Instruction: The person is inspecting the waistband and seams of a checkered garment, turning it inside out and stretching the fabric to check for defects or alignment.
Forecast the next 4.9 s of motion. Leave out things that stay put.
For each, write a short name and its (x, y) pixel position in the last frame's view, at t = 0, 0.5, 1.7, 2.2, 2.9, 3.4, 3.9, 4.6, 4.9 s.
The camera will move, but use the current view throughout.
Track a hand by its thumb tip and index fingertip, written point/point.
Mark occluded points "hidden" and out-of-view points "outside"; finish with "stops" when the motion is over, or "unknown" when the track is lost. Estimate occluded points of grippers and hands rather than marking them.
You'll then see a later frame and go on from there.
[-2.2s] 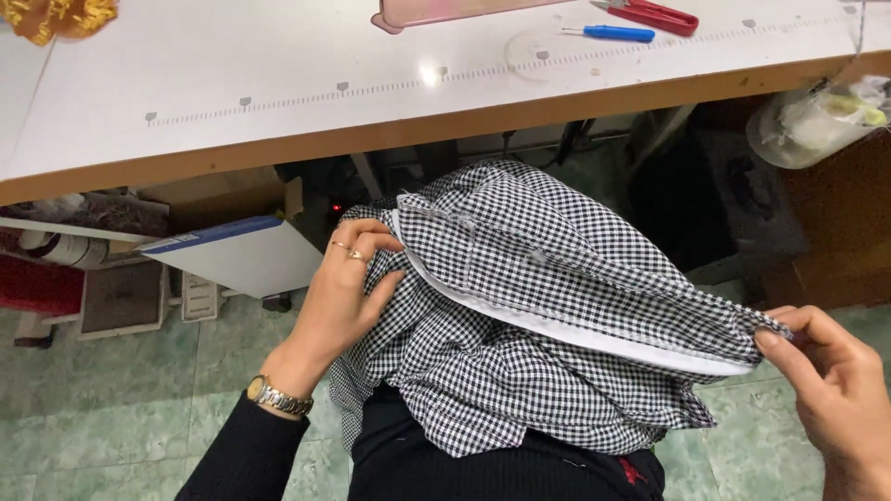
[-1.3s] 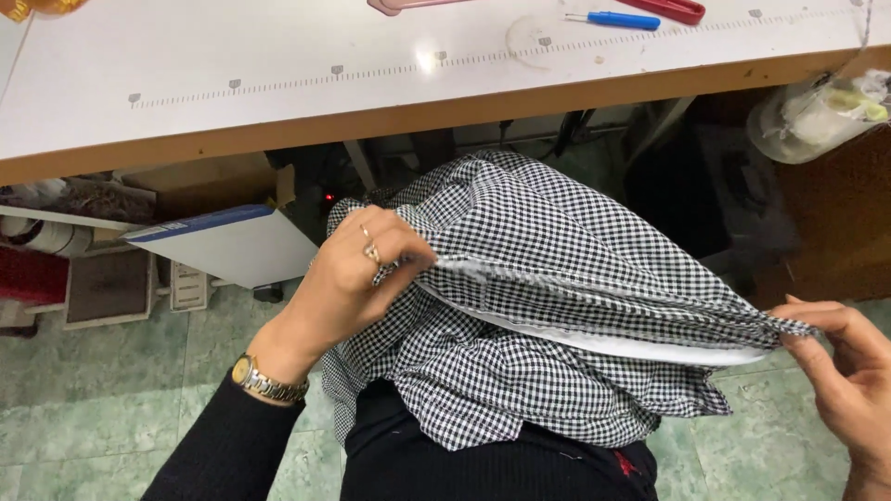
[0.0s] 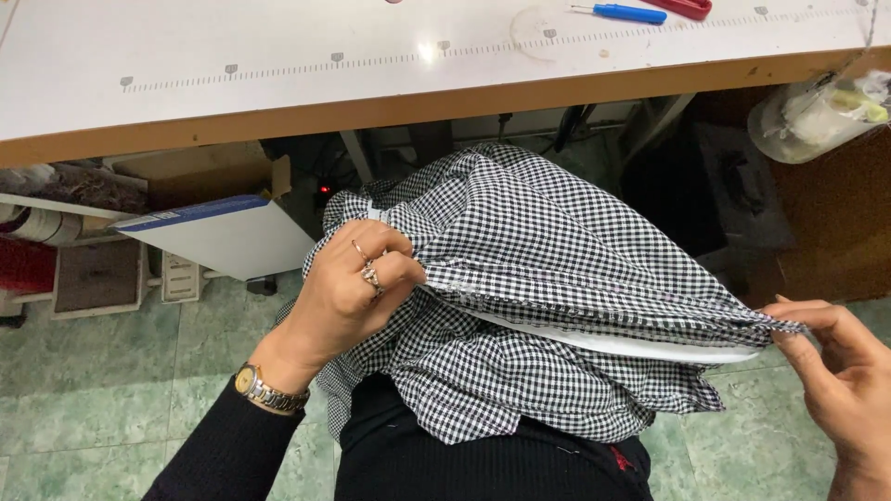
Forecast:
left hand: (417, 261)/(408, 276) (417, 263)/(410, 277) (452, 273)/(450, 264) (445, 270)/(440, 265) (407, 239)/(409, 223) (401, 218)/(414, 206) (409, 233)/(416, 228) (306, 242)/(307, 259) (335, 259)/(343, 268)
right hand: (781, 327)/(775, 322) (780, 329)/(774, 322) (770, 338)/(768, 332) (770, 337)/(764, 333) (772, 332)/(769, 330) (781, 330)/(780, 326) (785, 328)/(782, 325) (816, 299)/(818, 295) (788, 292)/(789, 289)

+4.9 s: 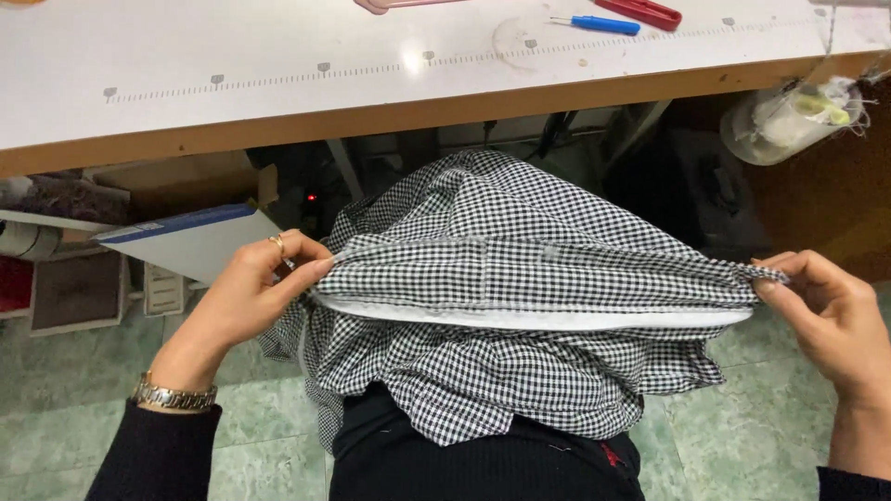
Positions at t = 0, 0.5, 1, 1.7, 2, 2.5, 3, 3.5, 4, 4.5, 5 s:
black-and-white checkered garment: (501, 295) (496, 296) (499, 296) (485, 299) (483, 297) (477, 297) (477, 293) (490, 296) (487, 293) (491, 300) (481, 297)
left hand: (325, 263)/(333, 272) (306, 278)/(322, 282) (308, 320)/(313, 268) (316, 258)/(296, 314) (317, 254)/(340, 285) (317, 263)/(324, 281) (325, 259)/(336, 279) (326, 262)/(341, 273) (327, 336)/(312, 254) (314, 336)/(286, 294) (310, 365)/(289, 324)
right hand: (761, 285)/(761, 282) (761, 279)/(763, 279) (762, 279)/(766, 279) (725, 257)/(729, 262) (722, 255)/(726, 248) (682, 284)/(672, 270) (671, 212)/(659, 208) (687, 219)/(701, 209) (691, 282)/(691, 288) (743, 303)/(744, 288) (603, 301)/(595, 288)

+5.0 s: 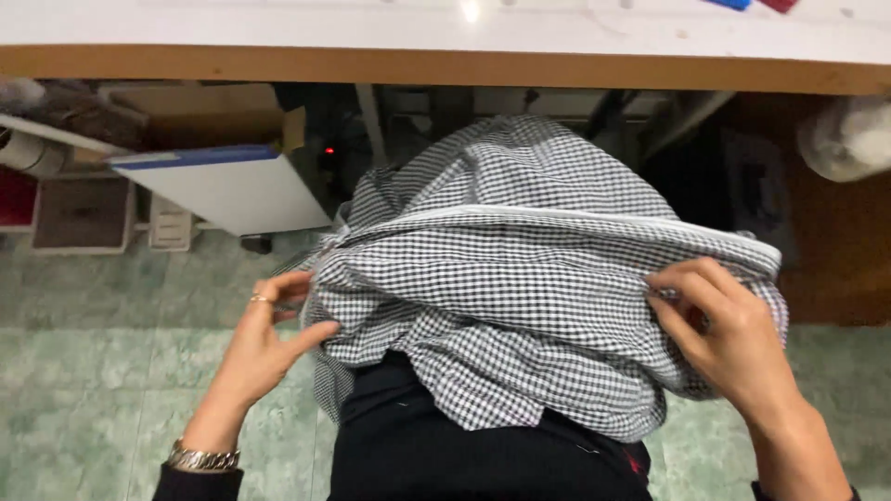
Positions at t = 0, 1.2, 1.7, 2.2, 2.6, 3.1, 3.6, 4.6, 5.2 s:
left hand: (329, 324)/(310, 278) (284, 239)/(294, 232) (332, 236)/(314, 273) (334, 353)/(309, 329) (276, 258)/(278, 238) (317, 256)/(313, 237) (330, 323)/(303, 288) (295, 269)/(297, 263) (283, 340)/(284, 335)
right hand: (656, 301)/(650, 286) (788, 325)/(792, 328) (718, 319)/(711, 293) (690, 316)/(696, 286) (776, 283)/(774, 265) (731, 286)/(717, 270) (720, 289)/(713, 271) (707, 302)/(688, 283) (677, 314)/(676, 287)

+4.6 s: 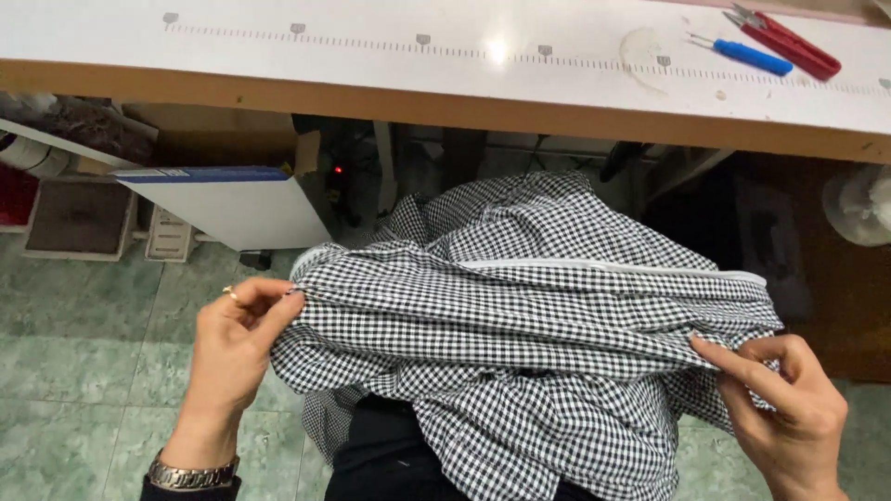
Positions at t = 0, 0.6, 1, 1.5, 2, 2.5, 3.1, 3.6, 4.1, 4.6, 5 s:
black-and-white checkered garment: (526, 334) (519, 323) stops
left hand: (299, 300)/(300, 293) (278, 370)/(279, 364) (311, 474)/(302, 483) (337, 495)/(307, 490) (348, 490)/(326, 485) (352, 475)/(359, 449) (338, 473)/(326, 446) (341, 466)/(339, 457) (350, 468)/(345, 444) (346, 474)/(346, 453) (304, 401)/(301, 372)
right hand: (727, 359)/(708, 339) (696, 371)/(696, 343) (681, 391)/(683, 374) (573, 433)/(578, 429) (568, 425)/(573, 429) (567, 423)/(572, 428) (570, 423)/(574, 427) (572, 422)/(576, 426) (574, 421)/(578, 427) (577, 419)/(582, 426) (641, 346)/(666, 330)

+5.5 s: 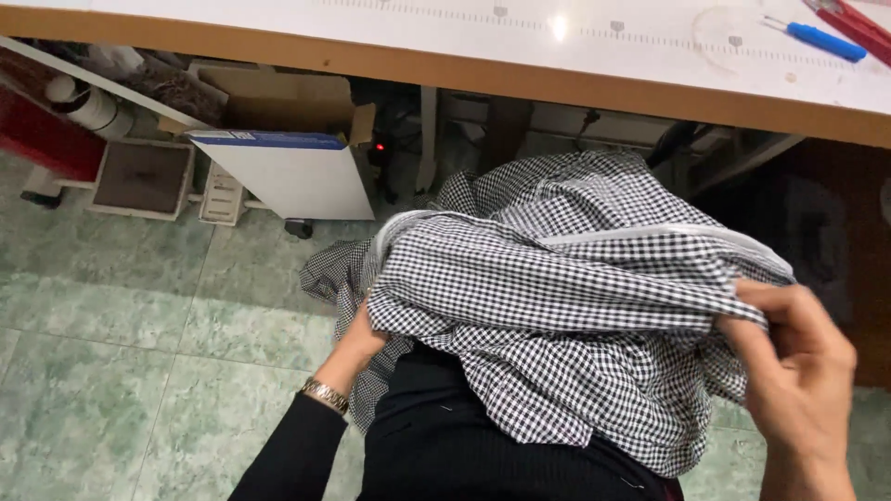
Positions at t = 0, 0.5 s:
black-and-white checkered garment: (557, 299) (585, 304)
left hand: (390, 285)/(378, 263) (385, 263)/(377, 250)
right hand: (726, 313)/(732, 302) (780, 340)/(796, 330)

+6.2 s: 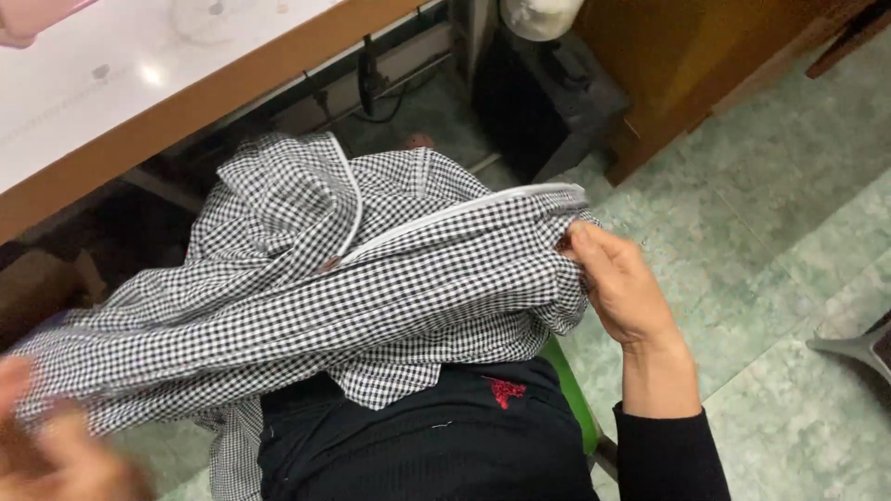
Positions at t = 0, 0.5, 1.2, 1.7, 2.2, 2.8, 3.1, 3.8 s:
black-and-white checkered garment: (341, 292) (360, 276) (368, 265) (375, 259) (378, 260) (372, 260) (387, 262) (361, 279)
left hand: (121, 386)/(116, 368) (494, 277)/(496, 224) (459, 265)/(466, 234) (441, 252)/(399, 297) (433, 252)/(393, 299) (430, 256)/(421, 293) (403, 230)/(412, 253) (535, 360)/(490, 331)
right hand: (578, 235)/(550, 237) (639, 240)/(594, 198) (633, 245)/(606, 206) (633, 238)/(618, 199) (630, 236)/(637, 178) (605, 247)/(642, 186) (623, 238)/(658, 178) (585, 229)/(619, 197)

